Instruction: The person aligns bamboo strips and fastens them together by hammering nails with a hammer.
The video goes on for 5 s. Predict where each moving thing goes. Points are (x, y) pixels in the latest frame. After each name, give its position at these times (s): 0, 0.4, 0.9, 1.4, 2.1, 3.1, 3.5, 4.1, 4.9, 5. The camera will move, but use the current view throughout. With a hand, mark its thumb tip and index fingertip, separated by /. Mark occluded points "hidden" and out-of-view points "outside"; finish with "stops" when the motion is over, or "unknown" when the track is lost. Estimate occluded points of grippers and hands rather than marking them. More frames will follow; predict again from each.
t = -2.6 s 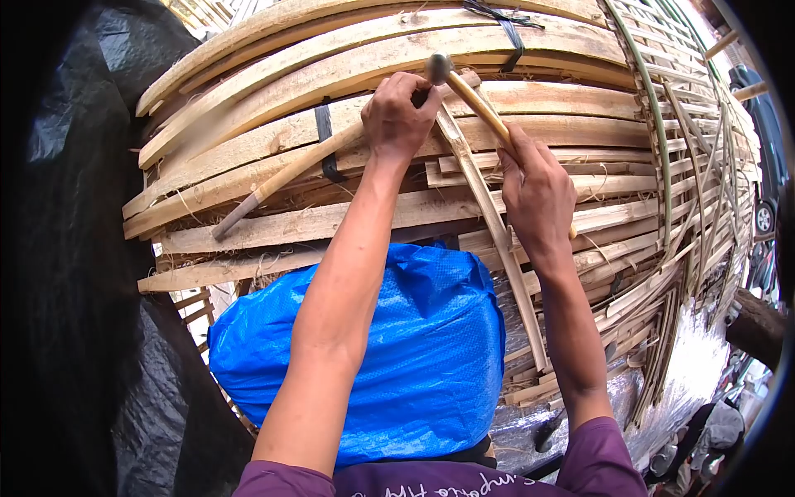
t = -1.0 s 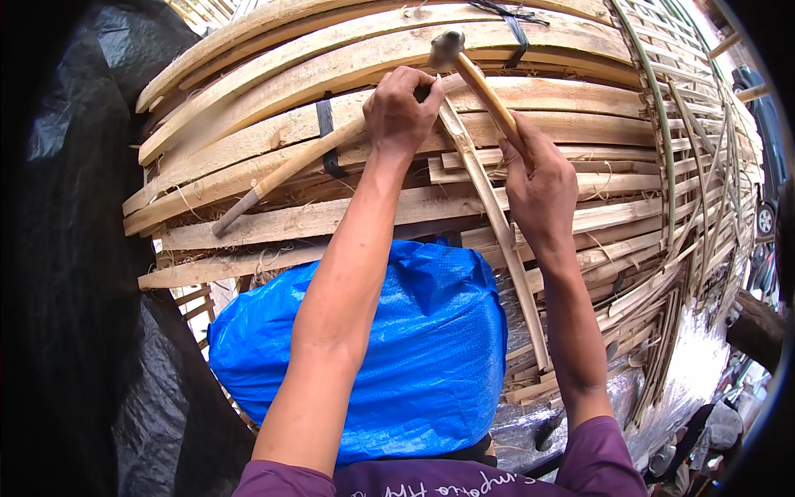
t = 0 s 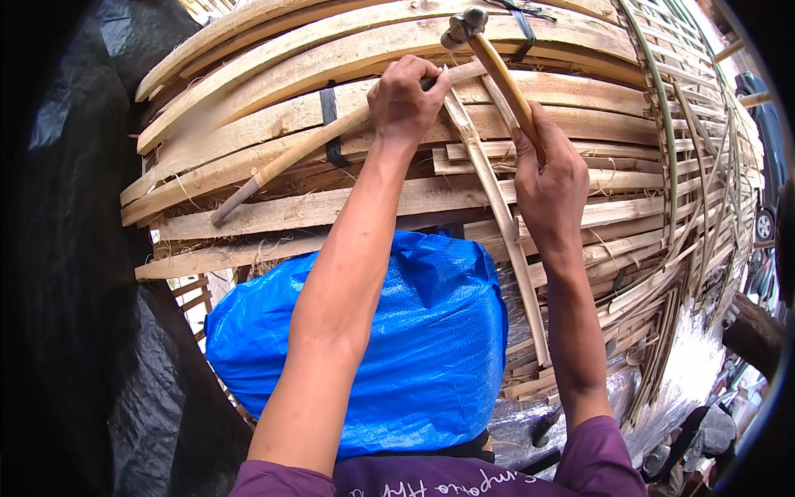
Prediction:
ball-peen hammer with wooden handle: (517, 102) (508, 114) (521, 99) (508, 113) (516, 219) (451, 276) (456, 277) (454, 277) stops
small metal nail: (445, 68) (445, 68) (445, 69) (444, 68) (430, 61) (443, 67) (444, 64) hidden hidden hidden
left hand: (444, 74)/(434, 77) (445, 73)/(436, 77) (444, 73)/(434, 76) (446, 74)/(436, 78) (428, 64)/(422, 64) (441, 69)/(432, 67) (443, 68)/(433, 69) (444, 61)/(435, 61) (444, 66)/(433, 52) (444, 66)/(434, 53)
right hand: (518, 134)/(523, 107) (518, 137)/(522, 110) (522, 136)/(529, 109) (512, 139)/(521, 113) (505, 262)/(514, 238) (447, 309)/(454, 288) stops

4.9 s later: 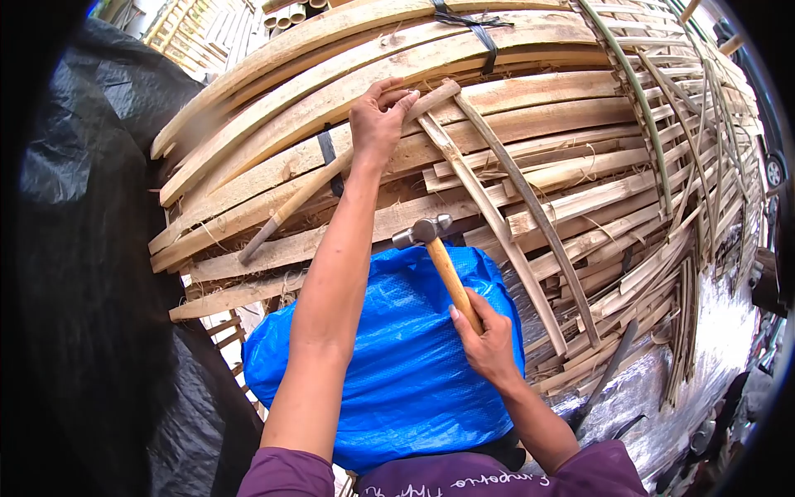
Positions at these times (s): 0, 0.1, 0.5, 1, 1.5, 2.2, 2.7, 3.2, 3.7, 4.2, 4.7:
ball-peen hammer with wooden handle: (452, 281) (451, 281) (452, 280) (452, 279) (452, 280) (477, 127) (476, 118) (474, 119) (478, 112) (474, 117) (503, 160)
left hand: (417, 95)/(405, 84) (417, 96)/(407, 85) (417, 97)/(413, 94) (420, 96)/(414, 96) (422, 100)/(413, 96) (424, 100)/(417, 101) (423, 100)/(415, 100) (424, 100)/(416, 101) (424, 101)/(416, 101) (423, 100)/(416, 101) (406, 94)/(399, 100)

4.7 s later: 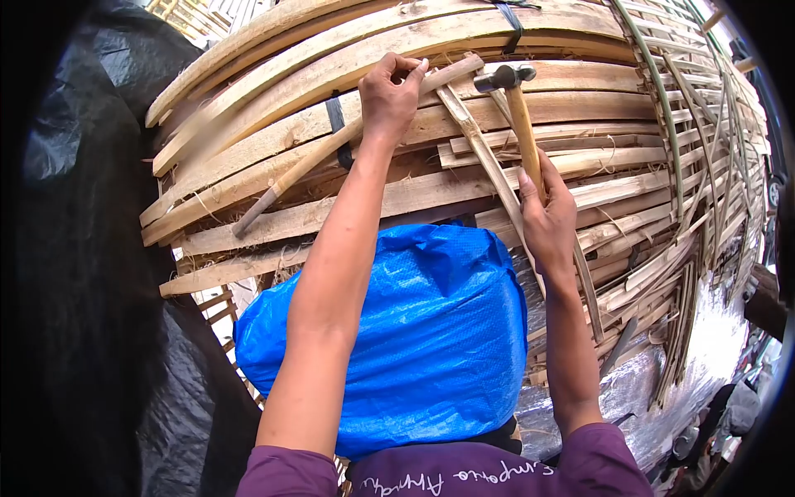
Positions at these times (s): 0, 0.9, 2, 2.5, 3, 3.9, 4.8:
ball-peen hammer with wooden handle: (527, 142) (527, 155) (529, 152) (529, 152) (529, 152) (529, 151) (546, 142)
left hand: (427, 64)/(419, 69) (426, 61)/(421, 63) (418, 58)/(412, 51) (412, 57)/(408, 53) (418, 62)/(410, 58) (420, 65)/(412, 61) (427, 66)/(424, 65)
right hand: (524, 170)/(532, 148) (521, 186)/(529, 184) (524, 187)/(531, 183) (525, 186)/(531, 184) (525, 186)/(531, 184) (524, 187)/(532, 183) (546, 168)/(554, 151)

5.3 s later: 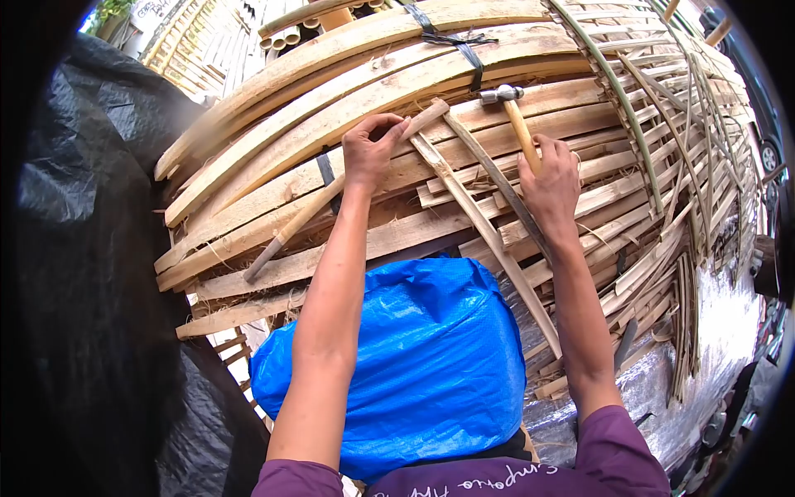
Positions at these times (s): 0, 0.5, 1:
right hand: (525, 150)/(536, 135) (404, 120)/(410, 116) (487, 98)/(490, 101)

